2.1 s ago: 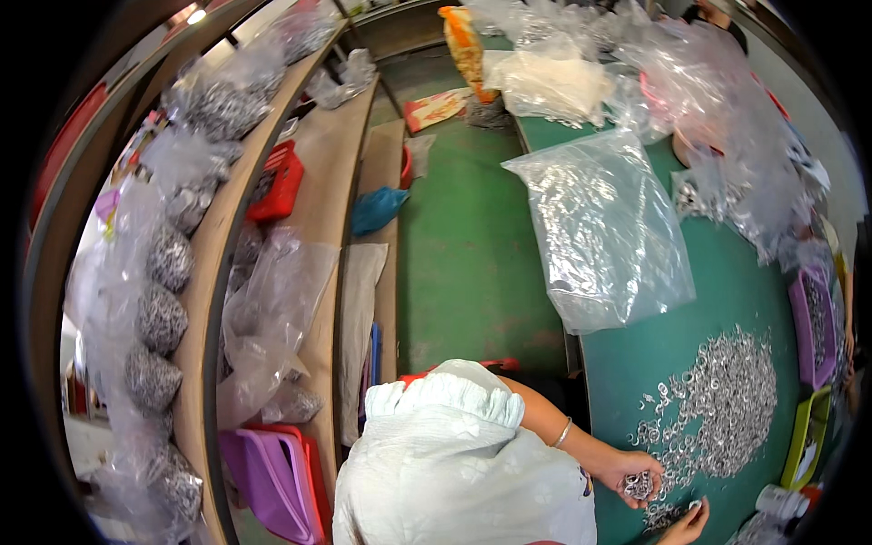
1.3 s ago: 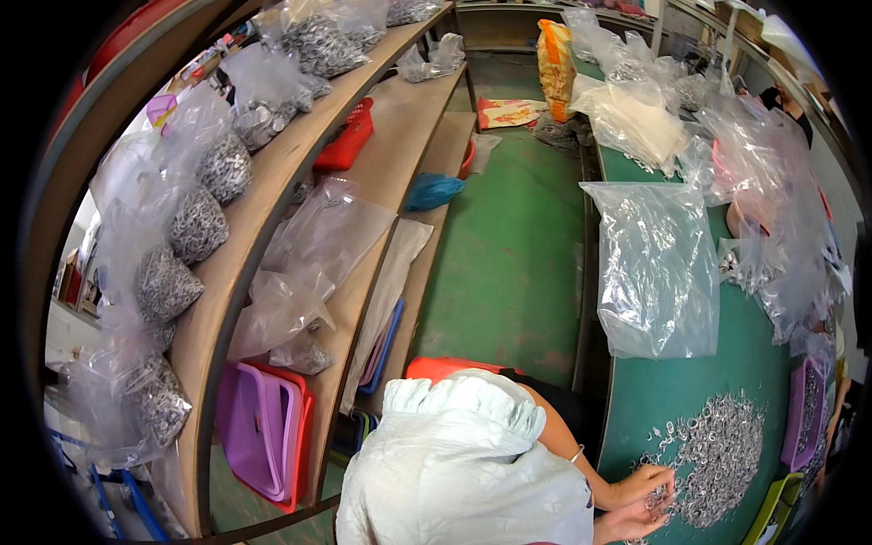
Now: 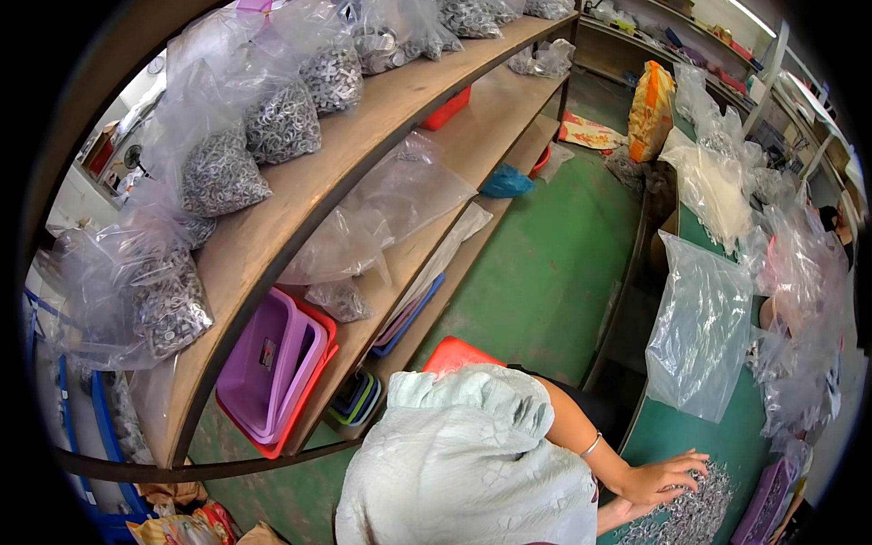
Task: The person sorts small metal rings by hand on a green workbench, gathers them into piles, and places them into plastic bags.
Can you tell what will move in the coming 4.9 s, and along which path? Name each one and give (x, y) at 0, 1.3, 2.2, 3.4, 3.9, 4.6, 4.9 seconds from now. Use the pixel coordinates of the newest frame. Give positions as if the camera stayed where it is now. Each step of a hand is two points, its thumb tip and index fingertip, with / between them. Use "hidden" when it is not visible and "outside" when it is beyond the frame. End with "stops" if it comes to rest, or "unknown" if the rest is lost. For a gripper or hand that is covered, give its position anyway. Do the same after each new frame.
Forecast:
large empty clear plastic bag: (702, 327) (702, 327) (770, 200) (725, 203) stops
handful of metal rings: hidden (631, 444) (642, 463) (648, 459) (639, 459) stops
left hand: (674, 492)/(685, 493) (619, 457)/(657, 431) (773, 181)/(777, 159) (343, 3)/outside (318, 1)/(311, 6) (273, 90)/(261, 76) (264, 69)/(261, 68)
right hand: (662, 485)/(665, 478) (652, 443)/(657, 423) (662, 459)/(662, 452) (664, 449)/(657, 457) (660, 448)/(653, 449) (654, 446)/(651, 438) (653, 446)/(649, 439)

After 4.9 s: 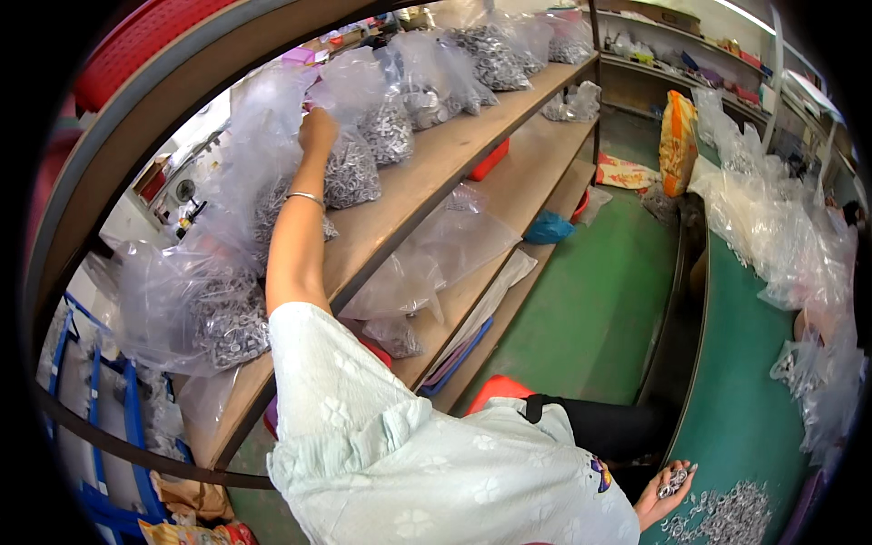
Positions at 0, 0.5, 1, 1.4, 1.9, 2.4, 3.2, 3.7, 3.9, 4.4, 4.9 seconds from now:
handful of metal rings: (673, 482) (678, 475) (672, 479) (661, 502) (666, 523) (706, 483) (710, 467) (705, 480) (701, 483) (688, 490) (688, 490)
clear bag full of metal rings: (346, 168) (369, 160) (492, 174) (753, 315) (763, 387) (762, 373) (763, 370) (763, 370) (763, 370) (758, 380) (752, 373)
left hand: (326, 118)/(323, 118) (343, 83)/(348, 83) (481, 36)/(491, 40) (788, 207)/(787, 217) (787, 386)/(795, 384) (766, 352)/(773, 337) (708, 454)/(727, 454) (714, 460)/(725, 458) (731, 452)/(742, 450) (758, 356)/(757, 355) (757, 345)/(759, 344)
right hand: (691, 471)/(688, 464) (700, 463)/(693, 467) (694, 474)/(689, 465) (680, 499)/(682, 492) (682, 521)/(684, 515) (723, 474)/(721, 468) (726, 473)/(732, 454) (719, 489)/(726, 470) (716, 488)/(719, 476) (703, 490)/(706, 482) (703, 490)/(705, 483)

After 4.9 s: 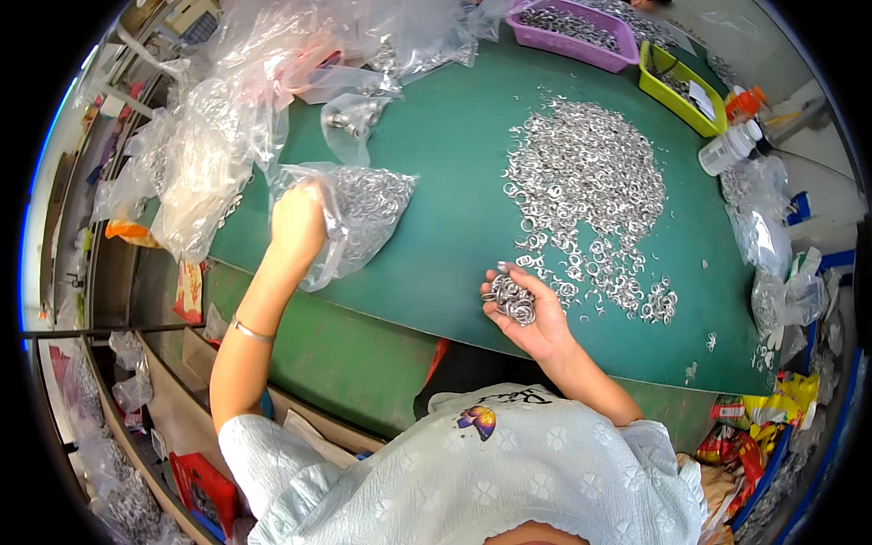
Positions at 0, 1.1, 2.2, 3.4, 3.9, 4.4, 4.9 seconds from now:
handful of metal rings: (512, 298) (519, 296) (536, 278) (569, 323) (554, 344) (563, 345) (566, 344)
single silver ring: hidden hidden (463, 307) (489, 320) (503, 345) (497, 328) (518, 333)
left hand: (318, 205)/(317, 201) (315, 193)/(322, 190) (457, 316)/(456, 312) (480, 330)/(487, 317) (496, 349)/(502, 350) (493, 340)/(502, 330) (513, 338)/(517, 335)
right hand: (514, 272)/(504, 265) (515, 269)/(511, 264) (537, 251)/(531, 247) (574, 300)/(568, 291) (555, 318)/(545, 313) (559, 321)/(548, 316) (565, 319)/(556, 315)

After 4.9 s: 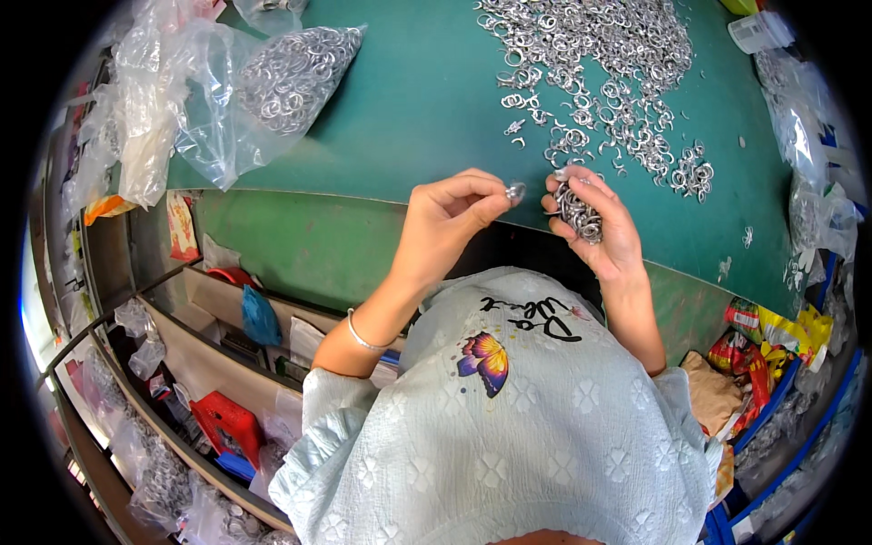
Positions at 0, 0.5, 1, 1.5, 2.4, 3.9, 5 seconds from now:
large empty clear plastic bag: (153, 106) (153, 106) (153, 106) (153, 106) (153, 106) (147, 74) (155, 107)
handful of metal rings: (578, 211) (570, 220) (557, 194) (470, 156) (252, 83) hidden hidden
clear bag full of metal rings: (279, 91) (279, 91) (279, 91) (279, 91) (281, 87) (345, 110) (343, 99)
single silver ring: (515, 193) (517, 219) hidden hidden hidden hidden hidden
single silver ring: (510, 195) (513, 223) hidden hidden hidden hidden hidden
left hand: (503, 202)/(508, 197) (509, 234)/(511, 222) (553, 217)/(553, 195) (457, 136)/(481, 110) (197, 71)/(232, 53) (107, 137)/(106, 134) (238, 65)/(249, 57)
right hand: (575, 178)/(562, 172) (569, 186)/(554, 182) (574, 155)/(548, 152) (460, 168)/(448, 140) (291, 149)/(292, 10) (328, 143)/(324, 69) (350, 136)/(376, 41)

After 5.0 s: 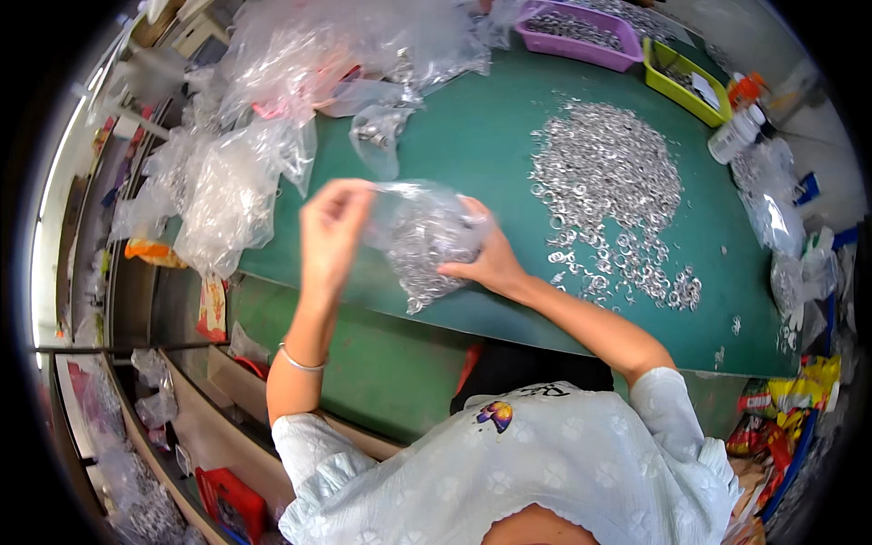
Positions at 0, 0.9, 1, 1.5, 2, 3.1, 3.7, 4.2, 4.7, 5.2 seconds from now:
clear bag full of metal rings: (429, 243) (339, 206) (329, 207) (363, 208) (355, 211) stops
left hand: (368, 197)/(374, 193) (282, 196)/(287, 179) (273, 192)/(277, 177) (361, 212)/(368, 197) (575, 227)/(585, 194) (573, 315)/(591, 289) (539, 317)/(556, 299) (575, 319)/(591, 306) (601, 242)/(611, 208) (598, 274)/(611, 253)
right hand: (436, 275)/(458, 198) (360, 237)/(360, 227) (363, 245)/(367, 233) (451, 259)/(450, 216) (596, 263)/(610, 229) (606, 307)/(613, 268) (631, 319)/(636, 293) (615, 337)/(626, 302) (623, 308)/(637, 275) (752, 195)/(773, 186)

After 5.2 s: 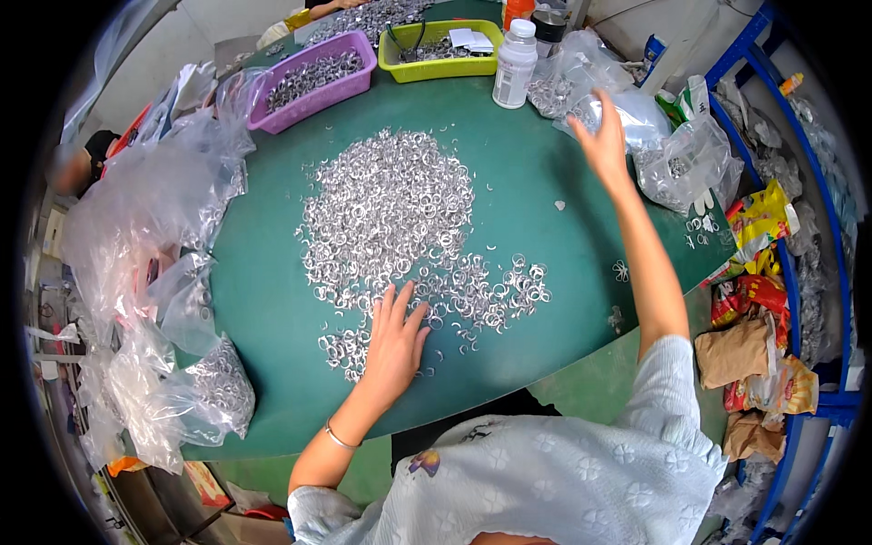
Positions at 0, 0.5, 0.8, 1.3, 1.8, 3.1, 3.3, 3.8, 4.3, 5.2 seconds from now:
clear bag partly filled with metal pieces: (586, 93) (591, 99) (617, 90) (483, 269) (468, 293) (461, 300) (461, 298) (459, 293) (461, 299) (452, 306)
left hand: (423, 331)/(424, 304) (409, 328)/(403, 301) (449, 328)/(440, 286) (435, 294)/(462, 270) (424, 321)/(436, 301) (455, 356)/(441, 343) (451, 355)/(433, 340) (460, 348)/(441, 315) (437, 314)/(408, 276) (396, 314)/(395, 306)
right hand: (567, 122)/(588, 94) (603, 24)/(608, 30) outside/(633, 3) (556, 196)/(535, 206) (541, 232)/(519, 238) (463, 308)/(458, 301) (471, 299)/(470, 293) (596, 173)/(600, 173) (533, 292)/(526, 293) (467, 328)/(432, 314)

